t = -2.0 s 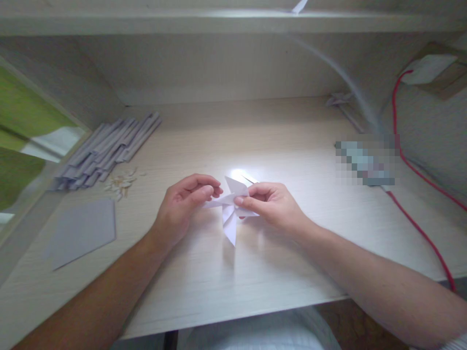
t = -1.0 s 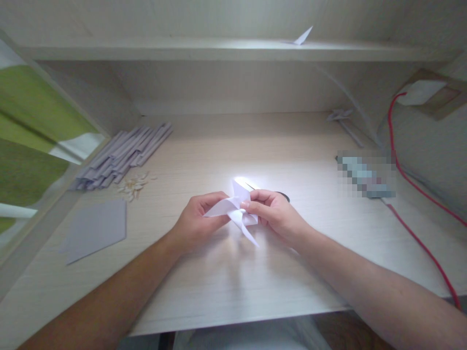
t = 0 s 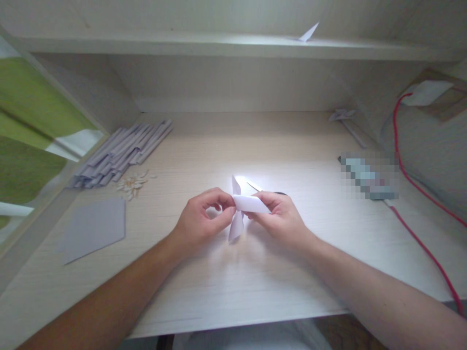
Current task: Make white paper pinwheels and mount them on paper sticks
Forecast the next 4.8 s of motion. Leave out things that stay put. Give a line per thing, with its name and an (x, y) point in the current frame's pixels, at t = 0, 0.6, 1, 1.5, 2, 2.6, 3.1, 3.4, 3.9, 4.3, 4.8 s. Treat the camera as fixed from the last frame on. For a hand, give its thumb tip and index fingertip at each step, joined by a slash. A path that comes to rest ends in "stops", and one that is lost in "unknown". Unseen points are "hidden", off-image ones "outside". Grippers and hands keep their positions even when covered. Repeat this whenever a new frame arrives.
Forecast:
white paper pinwheel head: (242, 205) (242, 205) (241, 205) (244, 201) (240, 213) (230, 212) (234, 208) (237, 197) (236, 200) (240, 205) (244, 208)
left hand: (234, 208)/(236, 211) (234, 209)/(238, 213) (234, 207)/(237, 212) (212, 195)/(224, 191) (171, 147)/(170, 146) (165, 144)/(160, 148) (174, 133)/(170, 129) (188, 142)/(185, 143) (236, 208)/(231, 200) (235, 212)/(234, 203) (238, 214)/(238, 205)
right hand: (242, 208)/(245, 216) (243, 210)/(248, 218) (243, 207)/(242, 212) (245, 204)/(245, 209) (243, 217)/(237, 218) (239, 213)/(239, 216) (244, 205)/(243, 208) (249, 199)/(249, 203) (250, 205)/(250, 209) (250, 208)/(250, 214) (253, 212)/(251, 217)

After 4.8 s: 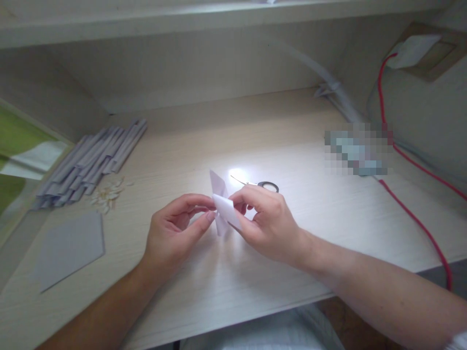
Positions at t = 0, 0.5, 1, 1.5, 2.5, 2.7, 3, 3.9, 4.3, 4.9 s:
white paper pinwheel head: (223, 206) (218, 207) (219, 211) (217, 206) (226, 212) (226, 209) (222, 216) (224, 208) (233, 193) (231, 195)
rolled white paper stick: hidden hidden hidden hidden hidden hidden hidden (150, 112) (192, 180) (201, 203)
left hand: (217, 213)/(215, 205) (208, 214)/(210, 211) (207, 216)/(211, 217) (209, 211)/(212, 214) (215, 221)/(222, 220) (202, 208)/(210, 205) (162, 135)/(163, 134) (150, 120)/(151, 122) (187, 184)/(205, 190) (198, 209)/(209, 202)
right hand: (232, 209)/(231, 215) (220, 210)/(224, 222) (219, 215)/(226, 224) (234, 189)/(234, 179) (230, 216)/(226, 215) (229, 214)/(227, 214) (226, 218)/(226, 218) (227, 210)/(229, 210) (233, 198)/(237, 198) (229, 202)/(236, 201)

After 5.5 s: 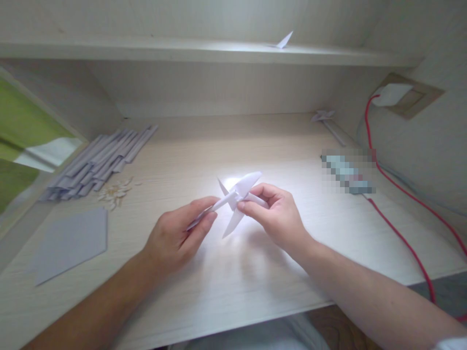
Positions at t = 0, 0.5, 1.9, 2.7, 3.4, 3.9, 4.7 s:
white paper pinwheel head: (239, 198) (236, 196) (228, 193) (195, 166) (209, 156) (176, 158) (183, 151)
rolled white paper stick: (211, 210) (214, 208) (202, 207) (192, 231) (214, 229) (209, 209) (211, 220)
left hand: (212, 219)/(219, 206) (212, 219)/(225, 201) (209, 212)/(215, 204) (200, 192)/(201, 190) (218, 201)/(224, 205) (209, 198)/(215, 195) (228, 217)/(233, 213)
right hand: (237, 204)/(241, 203) (235, 207)/(241, 208) (248, 208)/(234, 203) (197, 253)/(197, 244) (211, 238)/(223, 246) (223, 228)/(236, 238) (225, 231)/(239, 241)

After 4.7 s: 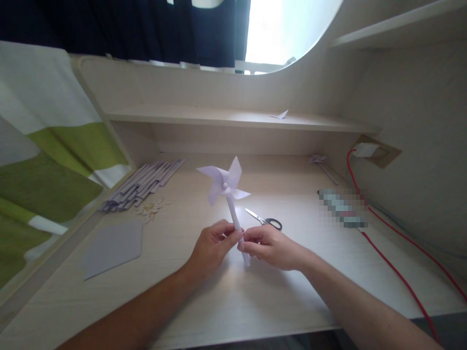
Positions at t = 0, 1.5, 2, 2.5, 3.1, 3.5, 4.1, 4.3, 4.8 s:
white paper pinwheel head: (225, 183) (290, 149) (296, 153) (301, 157) stops
rolled white paper stick: (237, 227) (297, 173) (304, 170) (310, 168) (311, 172) stops
left hand: (243, 233)/(246, 231) (240, 230)/(240, 230) (239, 232)/(239, 233) (237, 228)/(236, 229) (233, 223)/(236, 222) (208, 217)/(212, 208) (126, 261)/(127, 229) (125, 258)/(126, 226) (126, 258)/(128, 220)
right hand: (239, 244)/(250, 255) (293, 183)/(296, 181) unknown

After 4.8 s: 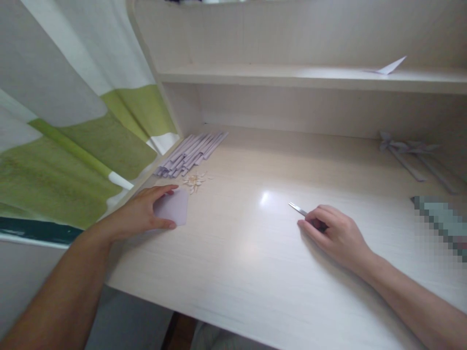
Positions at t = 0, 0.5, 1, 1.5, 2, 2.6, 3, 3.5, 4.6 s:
square white paper sheet: (169, 209) (171, 211) (169, 213) (167, 215) (169, 211) (169, 212) (166, 213) (293, 228) (314, 226)
left hand: (175, 221)/(176, 186) (175, 212)/(180, 192) (175, 211)/(179, 197) (176, 212)/(179, 200) (177, 210)/(180, 187) (174, 210)/(177, 189) (173, 197)/(172, 194) (274, 189)/(265, 188) (296, 212)/(293, 217)
right hand: (304, 220)/(308, 228) (304, 221)/(309, 228) (306, 226)/(311, 232) (304, 232)/(306, 237) (305, 233)/(306, 238) (304, 233)/(306, 237) (304, 233)/(305, 238) (311, 227)/(309, 222) (317, 236)/(311, 234)

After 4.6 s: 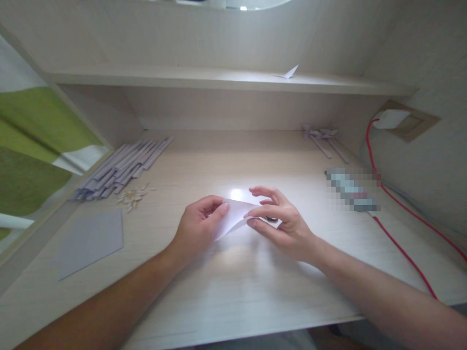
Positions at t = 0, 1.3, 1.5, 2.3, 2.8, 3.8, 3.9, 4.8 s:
square white paper sheet: (233, 216) (240, 231) (241, 230) (239, 219) (239, 218) (238, 222) stops
left hand: (232, 205)/(233, 211) (240, 219)/(244, 224) (239, 218)/(244, 223) (230, 207)/(233, 212) (229, 208)/(232, 211) (235, 215)/(234, 215) stops
right hand: (251, 223)/(246, 222) (251, 226)/(252, 225) (251, 226)/(252, 224) (253, 215)/(255, 212) (256, 209)/(258, 208) (257, 210)/(260, 213) stops

